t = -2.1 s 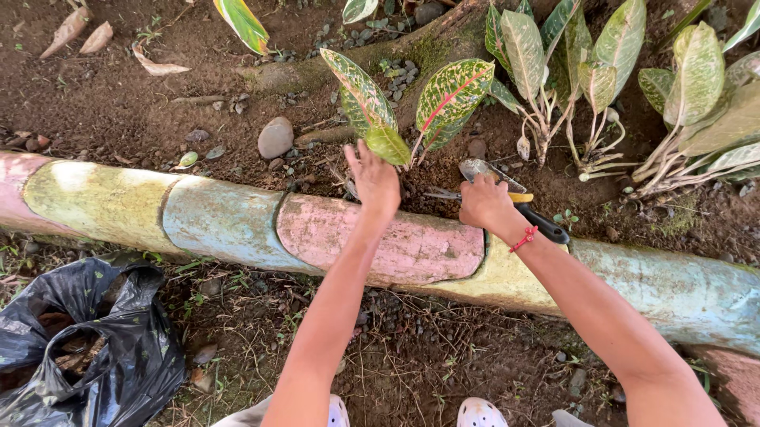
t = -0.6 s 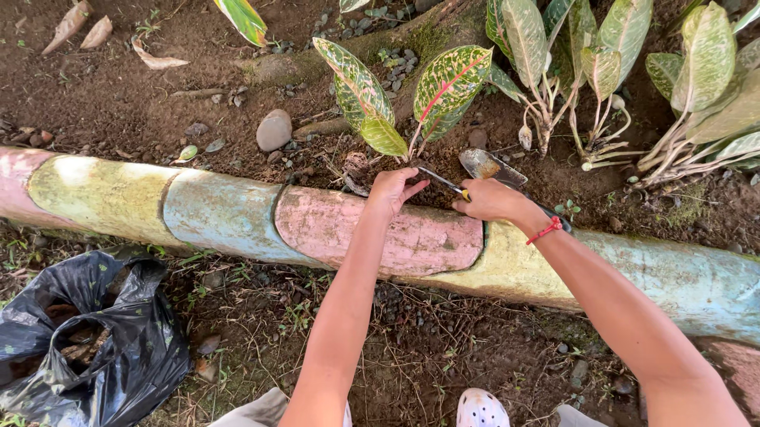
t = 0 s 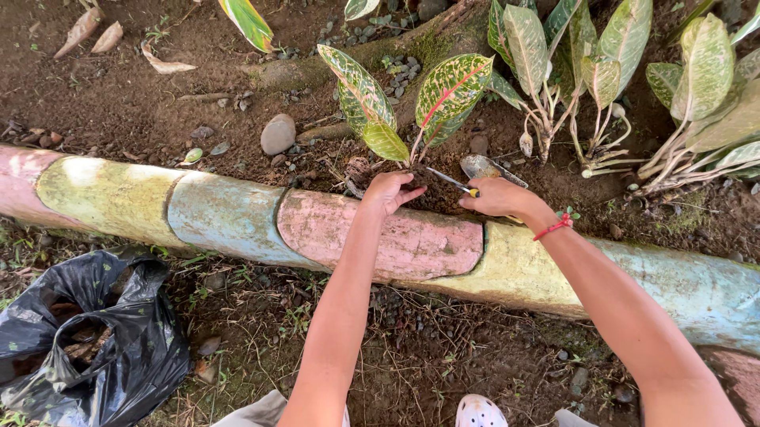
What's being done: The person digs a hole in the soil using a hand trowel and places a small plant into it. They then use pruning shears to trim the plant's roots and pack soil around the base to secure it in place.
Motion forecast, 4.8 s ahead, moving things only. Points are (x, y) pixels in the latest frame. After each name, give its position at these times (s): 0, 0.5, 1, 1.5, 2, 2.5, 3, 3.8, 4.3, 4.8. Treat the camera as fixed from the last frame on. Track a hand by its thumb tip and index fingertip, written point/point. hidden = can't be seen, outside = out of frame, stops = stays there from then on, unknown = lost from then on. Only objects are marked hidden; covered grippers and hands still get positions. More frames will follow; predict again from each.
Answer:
pruning shears with yellow and black handles: (468, 190) (460, 190) (453, 193) (456, 192) (452, 195) (452, 195) (449, 196) (449, 192) (454, 196) (459, 192)
right hand: (463, 203)/(472, 192) (456, 200)/(462, 191) (447, 201)/(452, 195) (451, 204)/(460, 202) (451, 206)/(454, 202) (448, 204)/(453, 200) (445, 205)/(451, 201) (446, 199)/(451, 192) (455, 205)/(457, 201) (460, 204)/(459, 200)

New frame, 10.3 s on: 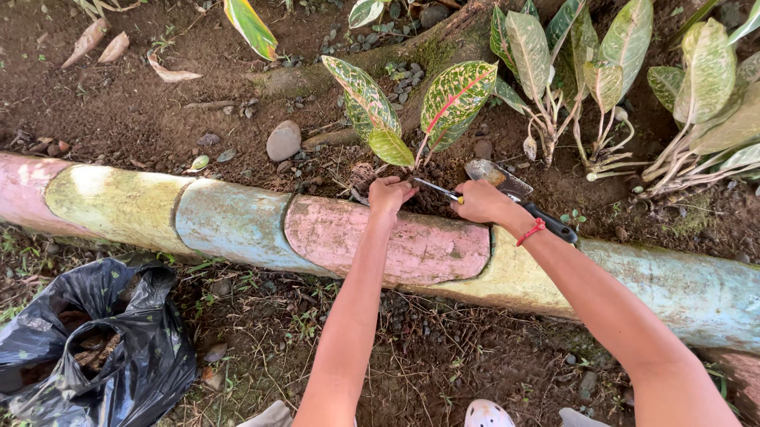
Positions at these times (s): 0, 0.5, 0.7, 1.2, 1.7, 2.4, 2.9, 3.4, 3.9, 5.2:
pruning shears with yellow and black handles: (457, 198) (451, 197) (455, 196) (476, 191) (460, 191) (477, 185) (476, 176) (470, 178) (457, 187) (478, 190)
left hand: (407, 185)/(402, 178) (409, 185)/(404, 180) (403, 186)/(402, 183) (406, 182)/(413, 186) (406, 176)/(415, 180) (408, 176)/(409, 169) (412, 181)/(412, 178) (410, 177)/(406, 174) (413, 183)/(404, 174) (418, 190)/(415, 185)
right hand: (452, 208)/(456, 199) (451, 205)/(452, 199) (456, 207)/(460, 199) (474, 198)/(472, 189) (461, 201)/(456, 187) (477, 191)/(475, 181) (471, 181)/(470, 175) (469, 185)/(465, 177) (460, 196)/(459, 188) (481, 200)/(490, 196)

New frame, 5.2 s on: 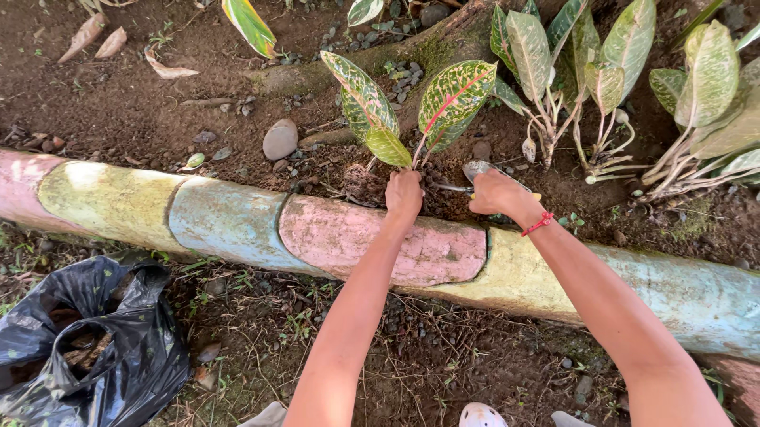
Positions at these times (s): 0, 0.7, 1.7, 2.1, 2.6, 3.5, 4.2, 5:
pruning shears with yellow and black handles: (477, 191) (450, 193) (450, 191) (446, 190) (454, 197) (431, 201) (435, 202) (445, 200)
left hand: (416, 190)/(414, 185) (413, 183)/(416, 181) (407, 184)/(398, 178) (404, 177)/(405, 178) (371, 182)/(333, 169) (365, 178)/(335, 180) (367, 178)/(353, 174) (382, 185)/(365, 182)
right hand: (480, 202)/(489, 197) (451, 199)/(450, 194) (452, 199)/(454, 191) (455, 200)/(452, 194) (453, 210)/(457, 198) (423, 211)/(423, 199) (429, 211)/(429, 198) (442, 210)/(438, 201)

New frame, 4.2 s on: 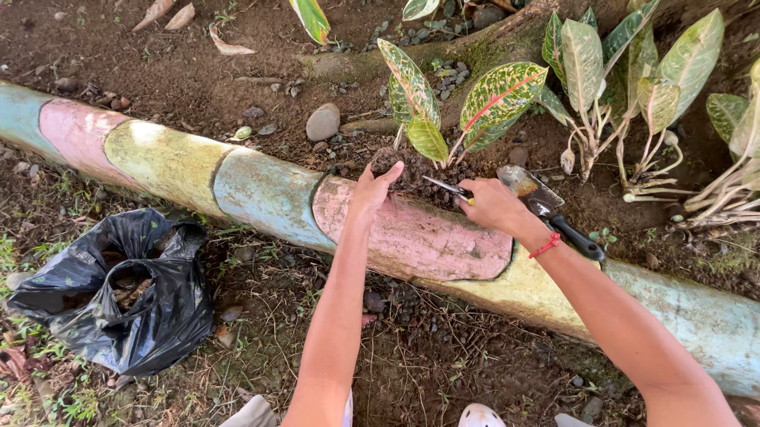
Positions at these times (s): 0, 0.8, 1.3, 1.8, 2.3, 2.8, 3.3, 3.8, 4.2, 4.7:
pruning shears with yellow and black handles: (467, 196) (477, 195) (485, 197) (478, 198) (489, 193) (475, 187) (486, 170) (483, 169) (500, 184) (481, 197)
left hand: (403, 164)/(389, 159) (417, 172)/(401, 168) (427, 179)/(403, 187) (426, 181)/(402, 171) (419, 172)/(401, 178) (407, 157)/(413, 171) (437, 161)/(431, 167) (442, 156)/(427, 161) (429, 158)/(403, 176) (420, 165)/(401, 182)
right hand: (460, 204)/(461, 191) (474, 204)/(470, 196) (487, 206)/(482, 189) (477, 207)/(473, 194) (495, 201)/(488, 190) (452, 196)/(461, 180) (453, 174)/(470, 181) (457, 173)/(469, 179) (476, 191)/(493, 198) (477, 206)/(478, 198)

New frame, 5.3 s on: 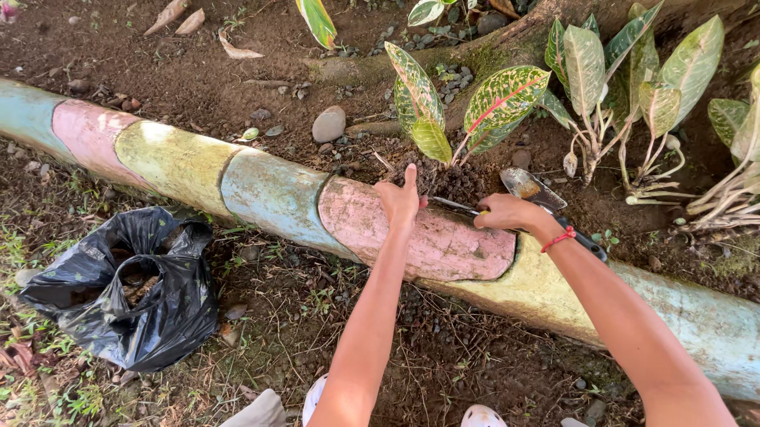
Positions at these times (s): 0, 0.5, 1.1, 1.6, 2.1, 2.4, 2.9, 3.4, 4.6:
pruning shears with yellow and black handles: (480, 212) (472, 202) (460, 199) (469, 206) (469, 198) (465, 197) (494, 193) (507, 209) (485, 199)
left hand: (411, 165)/(390, 182) (409, 166)/(389, 185) (408, 167)/(386, 183) (417, 172)/(395, 183) (416, 165)/(392, 177) (420, 170)/(399, 179) (421, 160)/(402, 169) (404, 162)/(377, 147) (408, 166)/(415, 155)
right hand: (477, 224)/(480, 203) (461, 211)/(471, 200) (459, 208)/(459, 202) (466, 213)/(468, 210) (469, 208)/(470, 201) (468, 203)/(470, 203) (486, 206)/(487, 197) (508, 222)/(509, 205) (482, 213)/(486, 190)

